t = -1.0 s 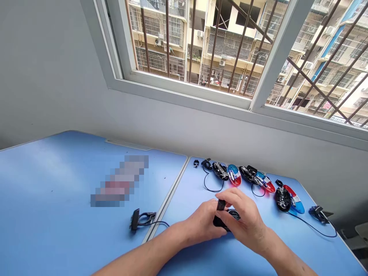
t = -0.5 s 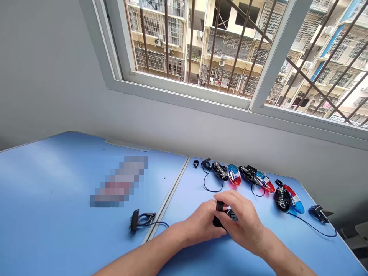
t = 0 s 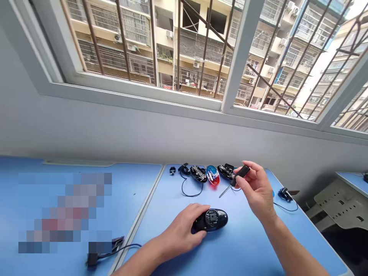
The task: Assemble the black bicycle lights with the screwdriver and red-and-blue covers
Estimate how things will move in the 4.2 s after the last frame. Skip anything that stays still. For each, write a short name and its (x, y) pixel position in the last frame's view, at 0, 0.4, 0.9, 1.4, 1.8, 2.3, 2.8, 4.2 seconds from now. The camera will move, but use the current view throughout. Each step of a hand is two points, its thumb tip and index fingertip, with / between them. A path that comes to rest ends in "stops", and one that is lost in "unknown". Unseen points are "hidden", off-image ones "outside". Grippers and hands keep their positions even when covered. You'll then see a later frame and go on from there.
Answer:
black-handled screwdriver: (236, 179) (241, 193) (238, 201) (236, 201) (236, 202) stops
right hand: (238, 179)/(243, 165) (243, 193)/(247, 181) (241, 204)/(242, 190) (239, 203)/(240, 190) (239, 205)/(239, 192) (239, 205)/(239, 191) (239, 206)/(240, 192) (238, 207)/(238, 196)

